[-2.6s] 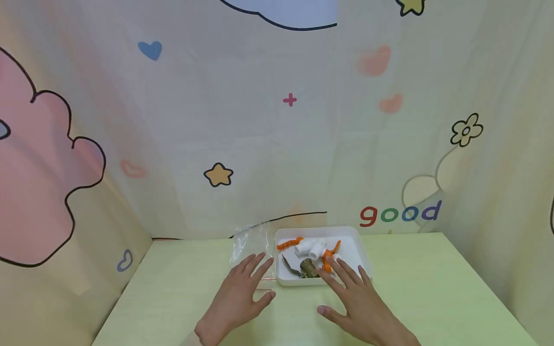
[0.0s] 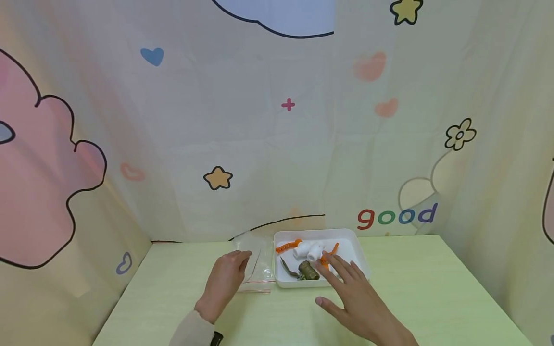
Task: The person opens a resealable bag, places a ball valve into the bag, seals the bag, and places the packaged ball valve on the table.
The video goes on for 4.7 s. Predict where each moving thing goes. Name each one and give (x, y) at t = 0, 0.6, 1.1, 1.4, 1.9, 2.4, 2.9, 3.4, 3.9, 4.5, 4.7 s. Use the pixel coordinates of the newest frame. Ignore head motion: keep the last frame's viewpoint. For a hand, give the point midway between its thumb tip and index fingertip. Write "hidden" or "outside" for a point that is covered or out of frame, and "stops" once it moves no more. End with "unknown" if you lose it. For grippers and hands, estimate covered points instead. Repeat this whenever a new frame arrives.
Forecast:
clear resealable plastic bag: (249, 254) (255, 250) (278, 248) (293, 246) (300, 246) (289, 248) (292, 255) (299, 256) (294, 258) (287, 265) (284, 271)
left hand: (253, 253) (263, 248) (282, 246) (292, 246) (298, 248) (298, 251) (294, 253) (283, 256) (272, 255) (275, 261) (273, 263)
right hand: (315, 274) (309, 262) (304, 249) (304, 248) (307, 248) (312, 256) (314, 258) (323, 258) (318, 262) (311, 267) (306, 270)

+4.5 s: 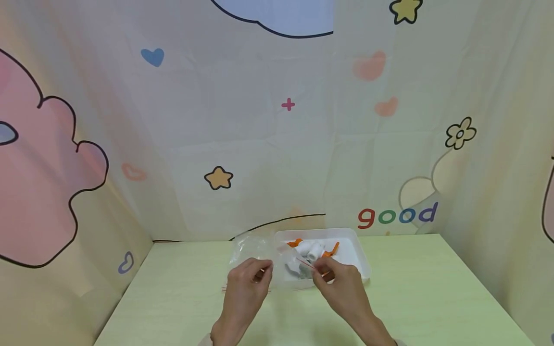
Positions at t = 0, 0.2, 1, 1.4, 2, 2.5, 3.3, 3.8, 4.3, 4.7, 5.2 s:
clear resealable plastic bag: (287, 264) (284, 270) (273, 278) stops
white ball valve with orange handle: (321, 252) (321, 252) (321, 252) (321, 252) (321, 252) (321, 252) (320, 251) (320, 250) (320, 251) (321, 251) (329, 235)
left hand: (275, 261) (274, 262) (262, 264) stops
right hand: (312, 266) (306, 269) (315, 258) (318, 258) (327, 244) (331, 243) (333, 250) (337, 252) (333, 250) (330, 244) (339, 232)

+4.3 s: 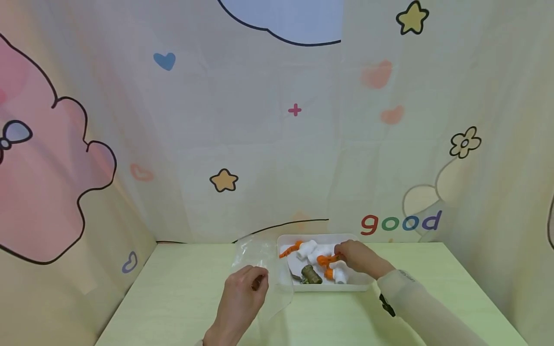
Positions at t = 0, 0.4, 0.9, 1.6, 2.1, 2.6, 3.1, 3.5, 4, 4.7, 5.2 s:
clear resealable plastic bag: (274, 286) (275, 287) (275, 283) (276, 277) (278, 275) (282, 273) (286, 274) (290, 276) (295, 278) (300, 284) (300, 284)
white ball valve with orange handle: (324, 255) (326, 254) (334, 238) (337, 228) (331, 227) (317, 240) (307, 259) (306, 264) (304, 267) (305, 276) (305, 288)
left hand: (270, 271) (269, 271) (270, 266) (272, 261) (275, 258) (279, 255) (284, 253) (288, 255) (295, 255) stops
right hand: (336, 254) (333, 248) (343, 237) (353, 232) (355, 237) (344, 250) (332, 261) (327, 266) (319, 267) (311, 270) (311, 275)

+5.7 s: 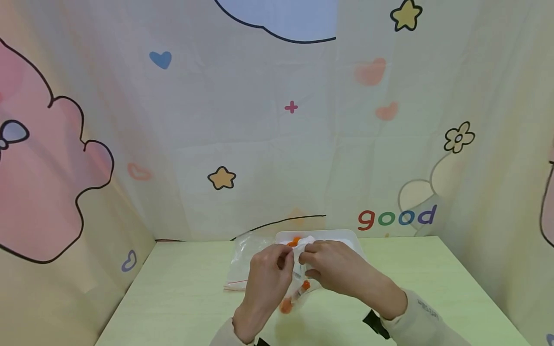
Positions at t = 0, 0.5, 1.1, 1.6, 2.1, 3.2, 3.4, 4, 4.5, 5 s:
white ball valve with orange handle: (294, 290) (291, 288) (291, 290) (293, 293) (293, 296) (292, 302) (293, 299) (286, 289) (287, 280) (289, 289)
left hand: (293, 249) (288, 248) (288, 248) (291, 250) (291, 252) (292, 252) (289, 250) (279, 245) stops
right hand: (309, 265) (314, 255) (310, 259) (308, 266) (307, 268) (303, 277) (306, 271) (306, 293) (292, 286) (303, 267)

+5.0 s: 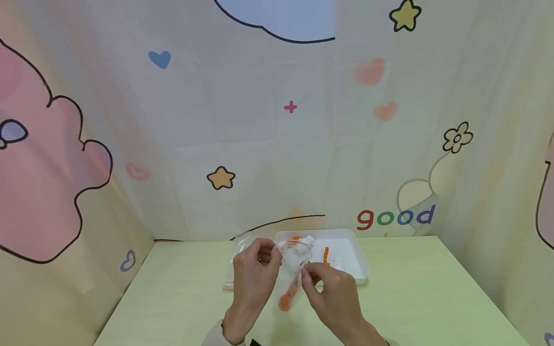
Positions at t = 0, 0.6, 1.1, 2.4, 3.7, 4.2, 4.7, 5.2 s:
clear resealable plastic bag: (292, 272) (307, 283) (308, 285) (308, 290) stops
white ball valve with orange handle: (288, 288) (312, 296) (310, 300) (309, 307) stops
left hand: (278, 244) (283, 245) (305, 254) (307, 260) stops
right hand: (302, 267) (313, 251) (313, 256) (313, 261) stops

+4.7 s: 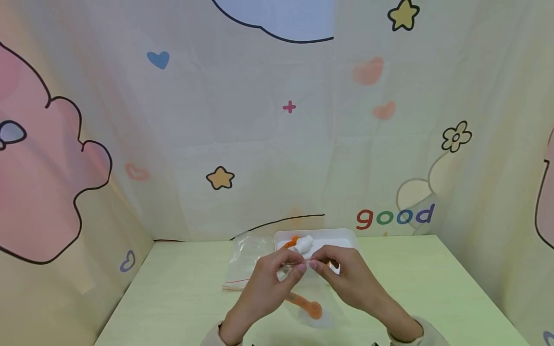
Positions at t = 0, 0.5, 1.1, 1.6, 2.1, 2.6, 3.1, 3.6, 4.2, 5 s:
left hand: (306, 261) (306, 259) (306, 259) (308, 260) (303, 260) (300, 263) (298, 261) (294, 262) (292, 262) (286, 263)

